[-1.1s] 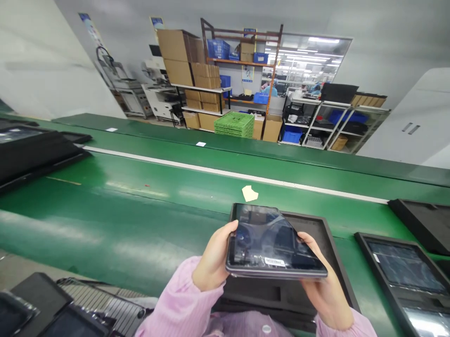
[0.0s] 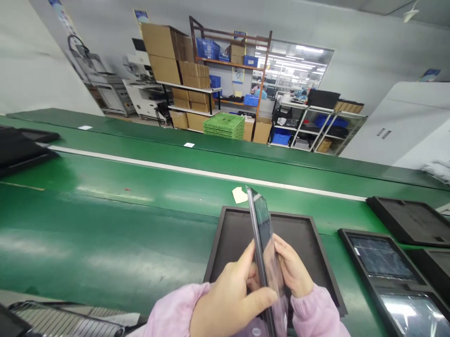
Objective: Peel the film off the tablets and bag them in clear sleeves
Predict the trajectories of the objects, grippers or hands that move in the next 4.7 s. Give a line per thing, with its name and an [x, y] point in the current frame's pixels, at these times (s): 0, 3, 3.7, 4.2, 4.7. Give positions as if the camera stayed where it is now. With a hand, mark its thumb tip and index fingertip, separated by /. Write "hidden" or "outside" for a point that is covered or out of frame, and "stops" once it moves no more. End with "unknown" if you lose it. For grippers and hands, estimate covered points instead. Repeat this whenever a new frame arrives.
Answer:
black tablet: [267, 262] [302, 249] [288, 198] stops
black foam tray: [271, 262] [274, 247] [272, 196] stops
clear plastic sleeve: hidden hidden [242, 260] [242, 261] [231, 317]
left hand: [274, 294]/[264, 238] [217, 250]/[215, 244] [212, 273]/[215, 261] [220, 271]/[217, 251] [220, 271]/[220, 272]
right hand: [272, 241]/[265, 232] [336, 267]/[335, 266] [297, 201]/[298, 198] [257, 226]/[256, 229] [274, 277]/[264, 279]

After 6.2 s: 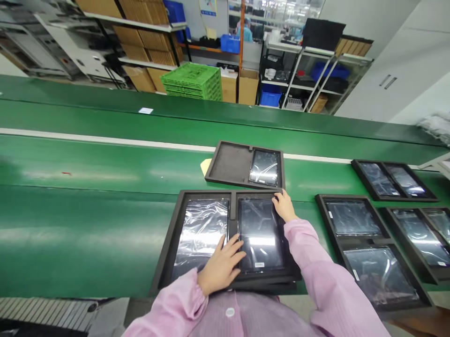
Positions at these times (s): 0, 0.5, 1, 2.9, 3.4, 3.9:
black tablet: [201, 239] [201, 239] [201, 239] hidden hidden [279, 244]
black tablet: [260, 234] [260, 234] [260, 234] hidden hidden [279, 237]
clear plastic sleeve: [260, 234] [262, 227] [252, 219] hidden hidden hidden
left hand: [237, 265]/[244, 253] [240, 249]/[240, 253] [224, 240]/[223, 247] unknown
right hand: [275, 199]/[273, 195] [284, 201]/[283, 196] [281, 212]/[280, 204] unknown

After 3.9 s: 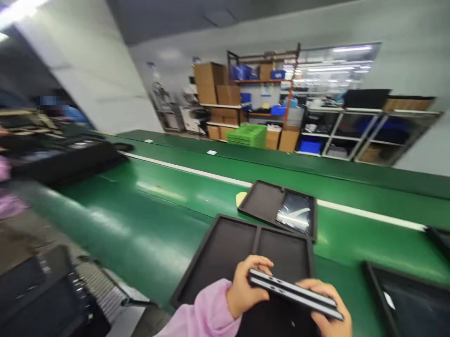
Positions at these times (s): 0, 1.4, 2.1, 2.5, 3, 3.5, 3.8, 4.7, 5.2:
black tablet: [294, 298] [281, 293] [276, 277] [275, 275] [275, 275] [274, 280] [273, 283] [281, 287] [283, 269]
black tablet: [295, 288] [305, 291] [282, 275] [281, 273] [281, 273] [280, 276] [279, 279] [289, 288] [290, 270]
clear plastic sleeve: hidden [282, 292] [274, 274] [273, 272] [273, 273] [272, 277] [271, 280] hidden hidden
left hand: [268, 304]/[269, 270] [268, 250]/[272, 258] [280, 234]/[282, 226] [280, 233]/[282, 227] [280, 232]/[282, 227] [280, 239]/[283, 225] [279, 243]/[282, 224] [280, 240]/[288, 231] [279, 222]/[286, 221]
right hand: [317, 313]/[314, 299] [296, 287]/[296, 262] [286, 235]/[285, 228] [284, 234]/[284, 229] [283, 234]/[284, 229] [282, 242]/[282, 228] [281, 245]/[282, 227] [294, 237]/[291, 220] [288, 219]/[285, 210]

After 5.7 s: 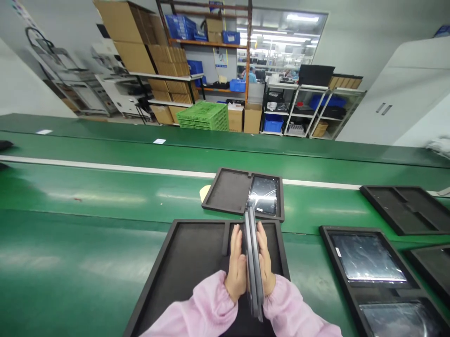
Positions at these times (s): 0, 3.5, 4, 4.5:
black tablet: [250, 262] [280, 276] [270, 277] [271, 275]
black tablet: [257, 260] [290, 270] [287, 266] [288, 261]
clear plastic sleeve: hidden [279, 278] [268, 280] [270, 277]
left hand: [242, 251]/[239, 229] [276, 253]/[256, 217] [262, 231]/[261, 228] [267, 233]/[264, 233]
right hand: [262, 252]/[259, 230] [295, 265]/[270, 236] [279, 261]/[271, 265] [279, 281]/[285, 293]

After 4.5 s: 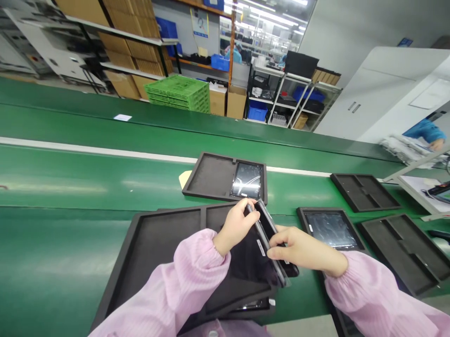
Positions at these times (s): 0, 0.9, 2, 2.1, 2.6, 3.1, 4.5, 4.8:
black tablet: [260, 249] [251, 258] [253, 251] [252, 249] [244, 286] [236, 285] [228, 260] [216, 268]
black tablet: [276, 236] [270, 245] [268, 243] [266, 246] [258, 287] [254, 286] [233, 261] [220, 267]
clear plastic sleeve: [259, 251] [249, 259] [251, 252] [250, 250] [241, 286] [233, 285] hidden hidden
clear plastic sleeve: hidden hidden hidden hidden hidden hidden [231, 257] [219, 264]
left hand: [256, 213]/[253, 213] [250, 215]/[248, 216] [249, 212]/[246, 213] [248, 209]/[244, 205] unknown
right hand: [267, 253]/[273, 262] [271, 254]/[262, 228] [277, 260]/[265, 246] [248, 298]/[248, 252] [256, 291]/[247, 266] [271, 281]/[263, 253] [261, 283]/[265, 291] [249, 265]/[245, 249]

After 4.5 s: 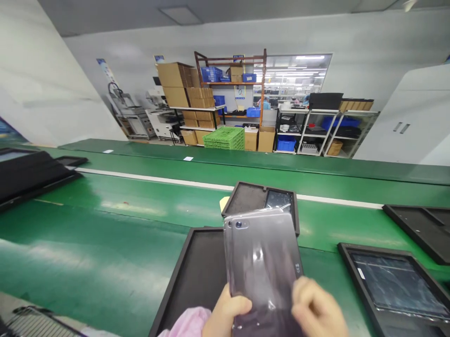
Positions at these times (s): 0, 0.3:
black tablet: [259, 270] [249, 280]
black tablet: [263, 271] [252, 280]
clear plastic sleeve: [262, 268] [251, 276]
left hand: [250, 305]/[257, 284] [231, 286]/[234, 282]
right hand: [289, 299]/[294, 309] [278, 284]/[274, 270]

